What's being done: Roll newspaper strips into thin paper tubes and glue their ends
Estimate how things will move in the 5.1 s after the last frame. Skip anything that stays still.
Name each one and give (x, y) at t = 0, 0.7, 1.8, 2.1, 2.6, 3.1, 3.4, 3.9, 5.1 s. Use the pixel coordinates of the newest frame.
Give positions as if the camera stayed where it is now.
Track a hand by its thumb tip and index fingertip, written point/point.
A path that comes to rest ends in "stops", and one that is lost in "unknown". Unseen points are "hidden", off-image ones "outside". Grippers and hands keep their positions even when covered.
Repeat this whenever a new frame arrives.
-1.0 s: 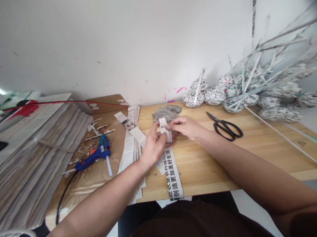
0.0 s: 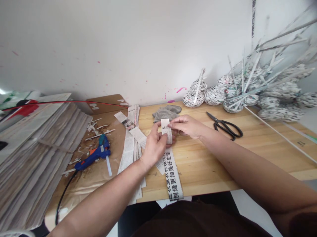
left hand: (169, 133)/(165, 123) (170, 133)/(166, 123) (170, 132)/(167, 122) (171, 133)/(167, 122) (173, 137)/(171, 128) (173, 131)/(172, 131) (172, 132)/(173, 131) (175, 133)/(176, 133) (177, 134)/(180, 136)

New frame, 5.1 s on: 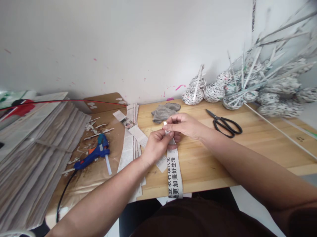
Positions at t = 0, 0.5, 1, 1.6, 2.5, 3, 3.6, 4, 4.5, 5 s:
left hand: (176, 132)/(179, 134) (177, 133)/(181, 136) (177, 133)/(181, 136) (179, 134)/(182, 136) (180, 136)/(183, 139) (180, 137)/(183, 139) (181, 137)/(184, 141) stops

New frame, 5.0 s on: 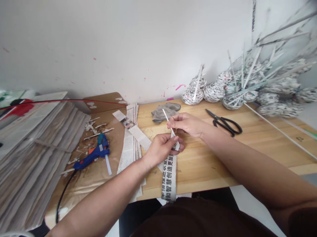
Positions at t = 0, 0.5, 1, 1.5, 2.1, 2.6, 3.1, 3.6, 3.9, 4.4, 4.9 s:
right hand: (167, 125)/(171, 128) (168, 121)/(170, 124) (169, 117)/(171, 119) (168, 116)/(170, 121) (169, 114)/(172, 118) (170, 115)/(169, 119) (170, 113)/(170, 118) (169, 115)/(165, 118) (168, 117)/(165, 120) (168, 116)/(169, 119) (167, 119)/(168, 123)

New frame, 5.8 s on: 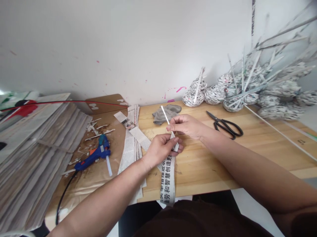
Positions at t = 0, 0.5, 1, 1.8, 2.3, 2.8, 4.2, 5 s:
right hand: (166, 128)/(172, 129) (167, 127)/(174, 130) (168, 128)/(171, 130) (168, 126)/(174, 129) (168, 125)/(174, 128) (169, 121)/(169, 125) (168, 129)/(173, 130) (168, 127)/(170, 130)

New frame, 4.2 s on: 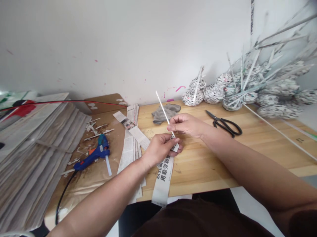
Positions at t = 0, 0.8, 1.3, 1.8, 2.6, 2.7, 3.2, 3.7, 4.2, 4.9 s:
newspaper strip with bold Chinese headline: (170, 155) (170, 153) (171, 153) (170, 153) (171, 153) (171, 153) (174, 148) (175, 147) (176, 145) (176, 144)
right hand: (167, 128)/(173, 129) (167, 126)/(169, 129) (168, 120)/(168, 114) (171, 117)/(174, 120) (166, 126)/(166, 130) (167, 126)/(167, 130) (168, 123)/(172, 127) stops

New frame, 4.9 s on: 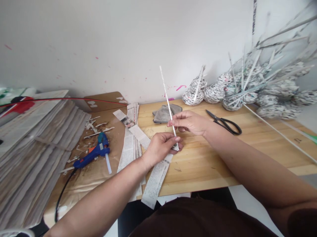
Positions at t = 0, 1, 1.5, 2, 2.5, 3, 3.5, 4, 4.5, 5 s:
newspaper strip with bold Chinese headline: (176, 143) (176, 141) (176, 139) (177, 138) (176, 136) (176, 135) (174, 134) stops
right hand: (169, 122)/(172, 125) (169, 121)/(173, 124) (171, 118)/(172, 123) (171, 119)/(175, 123) (170, 115)/(170, 115) (174, 108)/(181, 119) (174, 110)/(169, 110) (169, 118)/(168, 123) (167, 116)/(168, 121) (168, 115)/(171, 123)

